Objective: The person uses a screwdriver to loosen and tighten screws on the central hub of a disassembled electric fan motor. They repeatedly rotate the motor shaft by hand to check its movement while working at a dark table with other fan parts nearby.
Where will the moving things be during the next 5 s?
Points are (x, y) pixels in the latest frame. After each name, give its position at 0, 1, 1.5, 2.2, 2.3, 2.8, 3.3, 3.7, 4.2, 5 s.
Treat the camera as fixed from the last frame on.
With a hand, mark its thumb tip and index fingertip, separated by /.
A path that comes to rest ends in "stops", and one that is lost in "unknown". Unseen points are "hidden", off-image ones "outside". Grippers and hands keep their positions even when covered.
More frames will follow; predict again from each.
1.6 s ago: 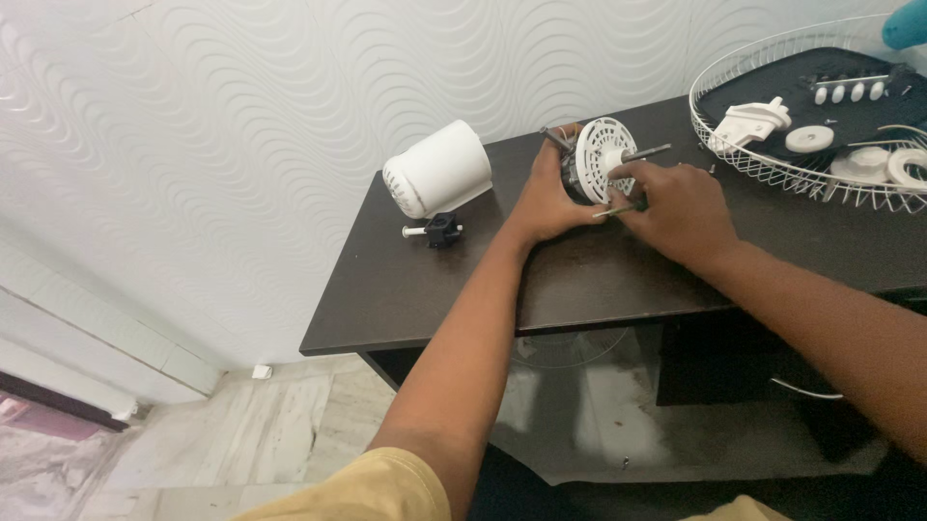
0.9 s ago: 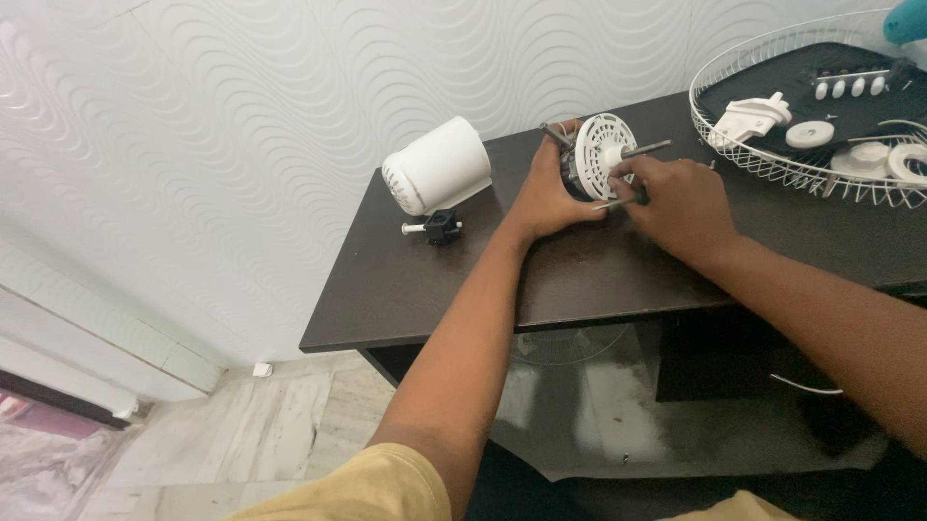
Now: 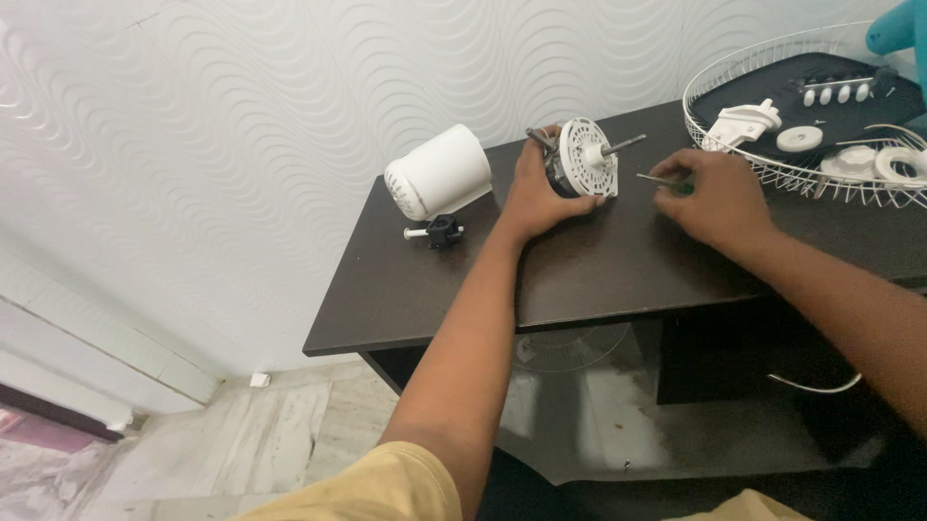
green-handled screwdriver: (671, 182) (658, 171) (706, 165) (614, 151) (612, 152) (604, 156) (606, 158) (614, 155) (597, 150) (611, 143)
left hand: (600, 199)/(557, 127) (601, 200)/(559, 133) (586, 188)/(555, 131) (570, 178)/(564, 138) (572, 177)/(561, 136) (573, 178)/(565, 139) (572, 179)/(562, 139) (585, 182)/(566, 134) (577, 170)/(563, 140) (582, 178)/(563, 143)
right hand: (659, 195)/(660, 175) (695, 178)/(683, 173) (721, 200)/(721, 178) (608, 147)/(617, 144) (613, 151)/(626, 157) (609, 150)/(619, 164) (614, 143)/(612, 171) (623, 135)/(624, 166) (604, 156)/(604, 148) (620, 139)/(611, 132)

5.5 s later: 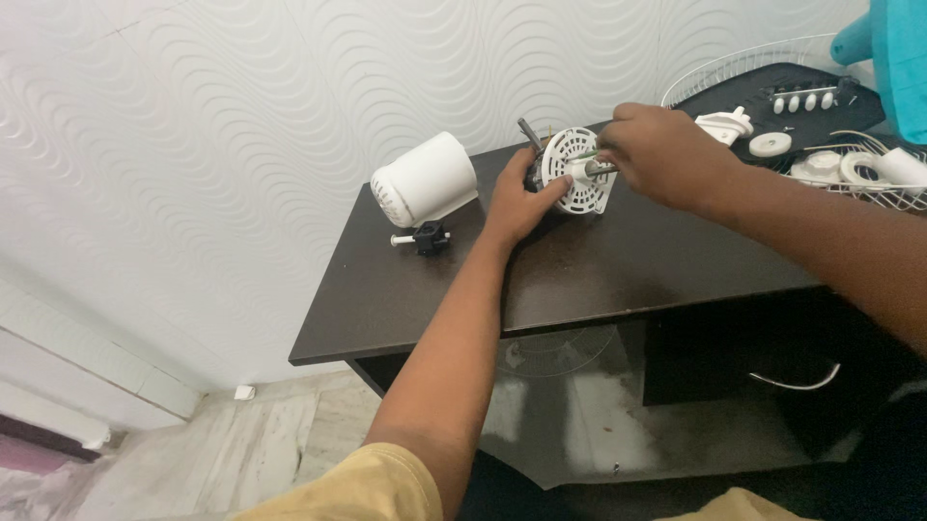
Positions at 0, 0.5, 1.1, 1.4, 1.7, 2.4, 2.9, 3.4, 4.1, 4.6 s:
green-handled screwdriver: (598, 153) (596, 155) (598, 158) (599, 158) (598, 160) (596, 159) (595, 164) (584, 202) (578, 306) (652, 217)
left hand: (567, 182)/(548, 146) (567, 183)/(551, 150) (571, 185)/(551, 151) (570, 181)/(554, 159) (561, 172)/(554, 153) (562, 171)/(555, 146) (561, 171)/(551, 153) (566, 172)/(556, 155) (569, 170)/(557, 148) (591, 190)/(550, 135)
right hand: (599, 158)/(606, 148) (604, 162)/(613, 154) (607, 160)/(628, 167) (607, 169)/(604, 149) (599, 169)/(613, 158) (601, 170)/(599, 151) (598, 175)/(598, 160) (607, 185)/(597, 179) (576, 340)/(536, 283) (629, 226)/(605, 196)

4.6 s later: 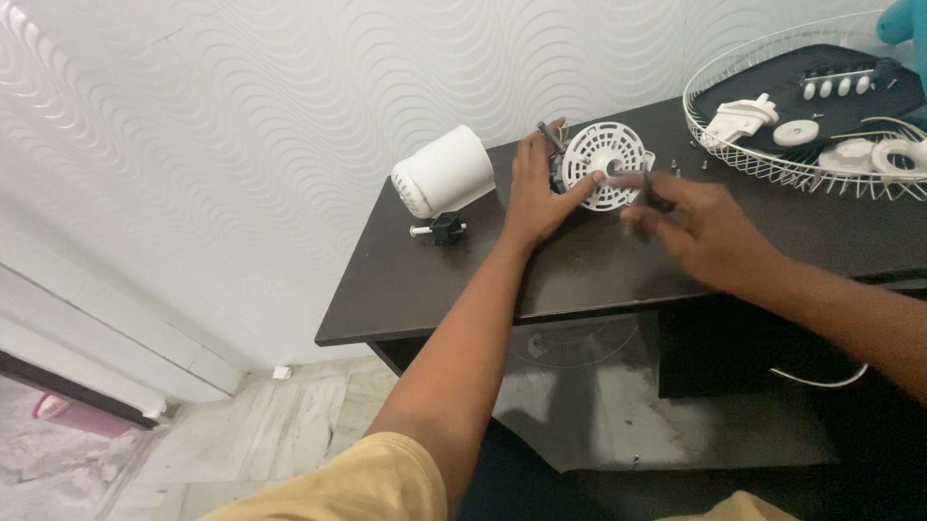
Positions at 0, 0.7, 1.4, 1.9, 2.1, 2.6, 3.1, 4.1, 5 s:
fan motor with white vented cover: (598, 165) (594, 161) (586, 150) (586, 152) (586, 152) (586, 152) (587, 151) (591, 156) (594, 159)
green-handled screwdriver: (656, 208) (631, 157) (632, 133) (626, 140) (626, 142) (629, 142) (620, 142) (620, 145) (628, 149)
left hand: (599, 180)/(559, 124) (607, 216)/(578, 120) (598, 189)/(570, 112) (599, 193)/(568, 113) (598, 193)/(569, 112) (600, 193)/(569, 112) (601, 196)/(570, 111) (602, 199)/(575, 113) (604, 203)/(579, 118)
right hand: (632, 217)/(610, 187) (615, 167)/(620, 160) (638, 143)/(633, 124) (624, 142)/(628, 141) (628, 143)/(632, 144) (621, 142)/(629, 139) (625, 149)/(626, 134) (629, 151)/(629, 148) (634, 143)/(639, 146)

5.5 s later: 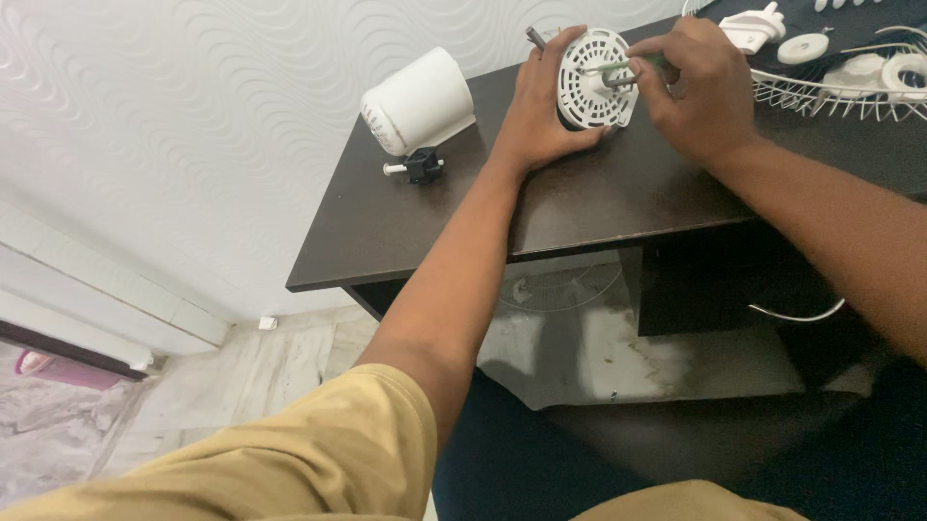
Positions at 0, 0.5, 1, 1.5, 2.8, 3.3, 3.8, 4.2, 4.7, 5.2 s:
green-handled screwdriver: (627, 64) (616, 62) (616, 61) (614, 61) (665, 68) (621, 70) (599, 54) (604, 43) (664, 20) (624, 46)
right hand: (640, 61)/(642, 61) (632, 64)/(632, 61) (636, 65)/(631, 60) (630, 67)/(631, 58) (638, 65)/(663, 96) (602, 89)/(619, 77) (583, 81)/(597, 62) (588, 75)/(597, 50) (666, 52)/(661, 28) (631, 46)/(631, 32)

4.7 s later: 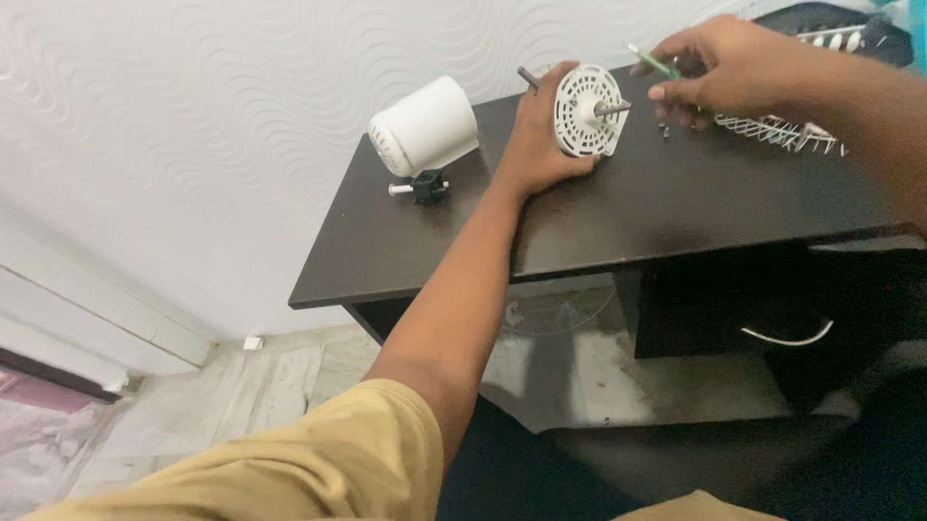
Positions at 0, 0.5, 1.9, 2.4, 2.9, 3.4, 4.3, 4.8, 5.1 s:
green-handled screwdriver: (659, 65) (624, 87) (618, 94) (610, 99) (620, 97) (621, 91) (610, 99) stops
right hand: (662, 94)/(656, 72) (630, 87)/(630, 75) (606, 105)/(629, 95) (608, 94)/(624, 89) (611, 104)/(620, 96) (621, 94)/(623, 82) (614, 93)/(627, 92) (613, 105)/(624, 93) (610, 105)/(630, 96)

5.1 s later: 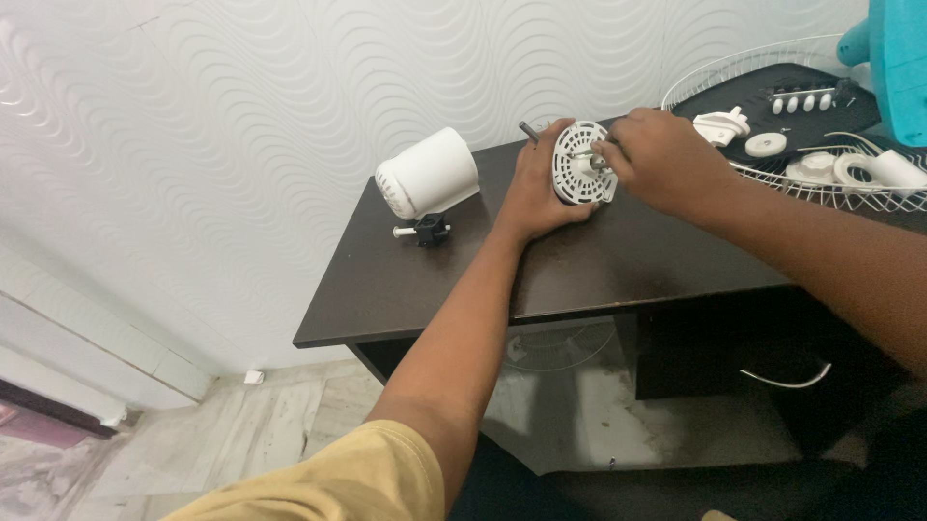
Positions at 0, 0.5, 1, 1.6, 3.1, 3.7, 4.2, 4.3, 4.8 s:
fan motor with white vented cover: (582, 162) (585, 162) (584, 163) (581, 164) (559, 157) (547, 137) (545, 150) (548, 156) (552, 159)
green-handled screwdriver: (597, 151) (607, 149) (620, 118) (594, 163) (662, 187) (610, 157) (607, 173) (608, 180) (623, 166)
left hand: (593, 206)/(569, 119) (594, 205)/(570, 119) (596, 207)/(571, 120) (594, 210)/(572, 122) (582, 194)/(538, 119) (575, 162)/(516, 116) (568, 165)/(514, 143) (579, 170)/(516, 152) (594, 174)/(529, 171)
right hand: (600, 153)/(617, 145) (607, 155)/(620, 143) (628, 117)/(637, 120) (577, 169)/(587, 157) (676, 173)/(664, 179) (606, 139)/(599, 141) (567, 204)/(571, 160) (569, 211)/(573, 171) (592, 175)/(584, 156)

